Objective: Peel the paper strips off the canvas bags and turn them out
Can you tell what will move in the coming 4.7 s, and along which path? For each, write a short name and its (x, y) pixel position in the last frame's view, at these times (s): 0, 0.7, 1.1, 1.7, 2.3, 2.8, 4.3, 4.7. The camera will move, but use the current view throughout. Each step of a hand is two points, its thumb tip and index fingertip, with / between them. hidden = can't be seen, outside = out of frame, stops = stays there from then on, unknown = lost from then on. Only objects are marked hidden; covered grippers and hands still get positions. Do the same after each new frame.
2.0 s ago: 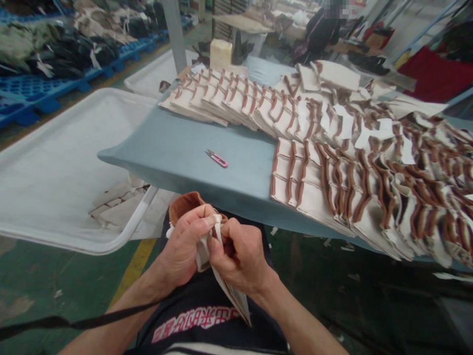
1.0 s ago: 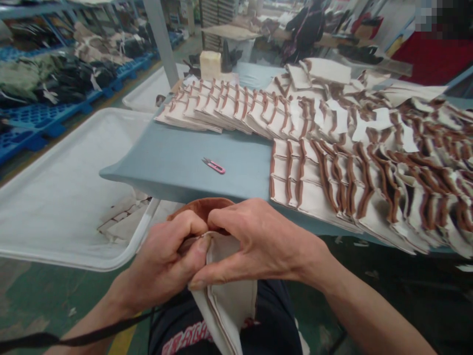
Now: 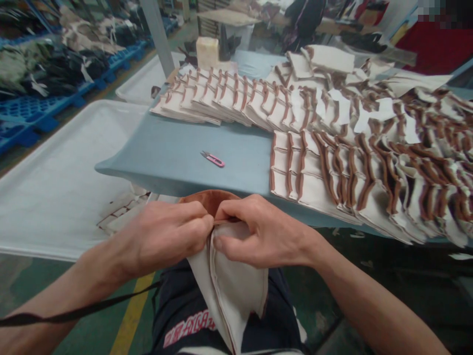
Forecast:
cream canvas bag with brown lining: (228, 276) (224, 271) (233, 275) (232, 276) (230, 267) (238, 266) (228, 248) (244, 259)
left hand: (198, 225)/(199, 238) (197, 237)/(218, 230) (201, 229)/(215, 236) (215, 229)/(211, 232) (216, 216)/(210, 231) (229, 223)/(207, 245) unknown
right hand: (220, 240)/(230, 240) (224, 225)/(235, 234) (205, 219)/(231, 238) (209, 236)/(234, 247) (224, 214)/(233, 236) (227, 228)/(243, 241) (247, 220)/(258, 227) (237, 226)/(255, 229)

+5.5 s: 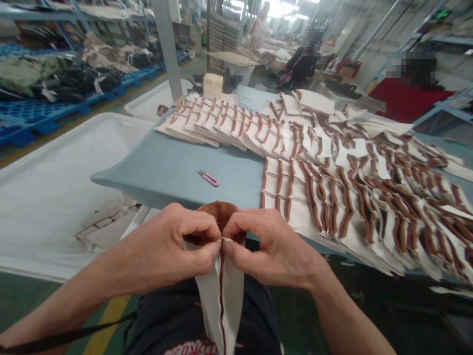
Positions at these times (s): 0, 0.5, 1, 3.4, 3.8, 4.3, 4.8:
cream canvas bag with brown lining: (221, 286) (214, 276) (216, 282) hidden hidden hidden hidden
white paper strip: (286, 137) (286, 137) (286, 137) (286, 137) (286, 143) (277, 115) (239, 184)
left hand: (212, 244)/(206, 263) (213, 248)/(203, 256) (217, 245)/(194, 256) unknown
right hand: (225, 244)/(232, 254) (208, 247)/(226, 247) (209, 236)/(223, 238) (286, 124)/(291, 124) (282, 123)/(288, 123) (271, 101)/(274, 117) (239, 158)/(248, 175)

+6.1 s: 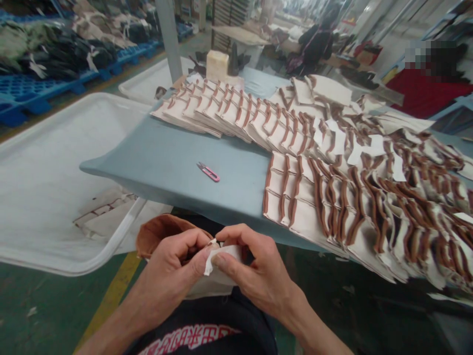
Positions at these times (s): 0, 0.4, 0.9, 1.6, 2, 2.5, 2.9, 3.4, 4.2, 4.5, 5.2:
cream canvas bag with brown lining: (200, 282) (193, 289) (199, 278) (169, 238) (171, 230) (199, 277) (205, 288) (197, 284) (189, 252) (187, 255) (192, 281)
white paper strip: (220, 256) (214, 262) (226, 257) (213, 267) (211, 267) (224, 264) (223, 258) (216, 269) (228, 278) (217, 291) (220, 276)
left hand: (218, 249)/(207, 267) (214, 253)/(203, 274) (217, 245)/(207, 270) (217, 241)/(214, 261) (207, 238)/(206, 257) (202, 237)/(202, 254) (219, 254)/(219, 267) (201, 249)/(195, 276) (212, 278)/(210, 272) (202, 281)/(205, 295) (206, 253)/(205, 278)
right hand: (210, 254)/(214, 247) (206, 262)/(202, 258) (227, 250)/(232, 262) (201, 261)/(220, 276) (198, 258)/(215, 274) (217, 243)/(220, 260) (220, 247)/(223, 259) (215, 253)/(216, 266) (229, 259)/(228, 273) (217, 268)/(215, 284) (208, 266)/(220, 281)

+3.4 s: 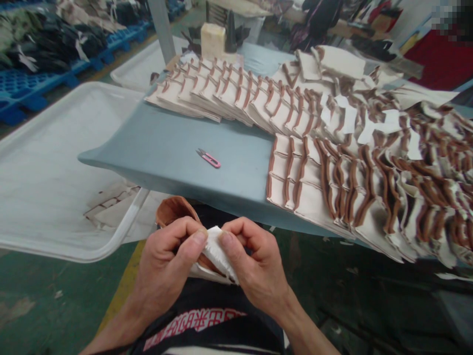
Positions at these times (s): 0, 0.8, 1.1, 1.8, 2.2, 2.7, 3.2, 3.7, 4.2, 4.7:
cream canvas bag with brown lining: (200, 266) (191, 236) (189, 240) (194, 263) (199, 266) (200, 264) (203, 262) (206, 261) (193, 250) (195, 255)
white paper strip: (219, 251) (230, 260) (221, 273) (222, 259) (224, 253) (225, 246) (225, 246) (226, 246) (220, 265) (222, 279)
left hand: (202, 232)/(198, 258) (215, 260)/(213, 255) (206, 264)/(210, 277) (207, 236)/(208, 260) (210, 238)/(208, 263) (208, 235)/(209, 258) (208, 241)/(210, 257) (207, 245)/(210, 252) (202, 243)/(212, 249) (208, 252)/(213, 260)
right hand: (216, 236)/(218, 248) (230, 241)/(231, 255) (220, 251)/(220, 267) (210, 249)/(223, 263) (211, 245)/(226, 258) (210, 240)/(224, 253) (208, 239)/(224, 247) (208, 239)/(226, 248) (204, 236)/(220, 248) (211, 239)/(220, 258)

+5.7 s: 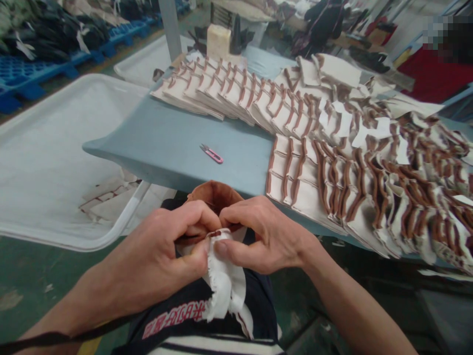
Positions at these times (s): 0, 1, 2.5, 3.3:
cream canvas bag with brown lining: (225, 256) (220, 258) (225, 268) (198, 262)
white paper strip: (220, 276) (222, 280) (213, 293) (220, 254)
left hand: (206, 244)/(214, 247) (208, 240)/(221, 238) (218, 253)/(191, 259) (225, 226)/(193, 252)
right hand: (214, 244)/(238, 244) (221, 236)/(239, 255) (224, 247)/(229, 259) (199, 260)/(222, 258)

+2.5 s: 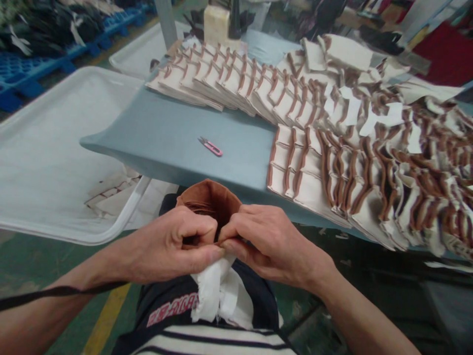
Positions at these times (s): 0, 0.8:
cream canvas bag with brown lining: (222, 261) (195, 255)
white paper strip: (210, 287) (217, 247)
left hand: (215, 247)/(187, 253) (221, 220)/(190, 245)
right hand: (221, 241)/(227, 253) (196, 253)/(220, 252)

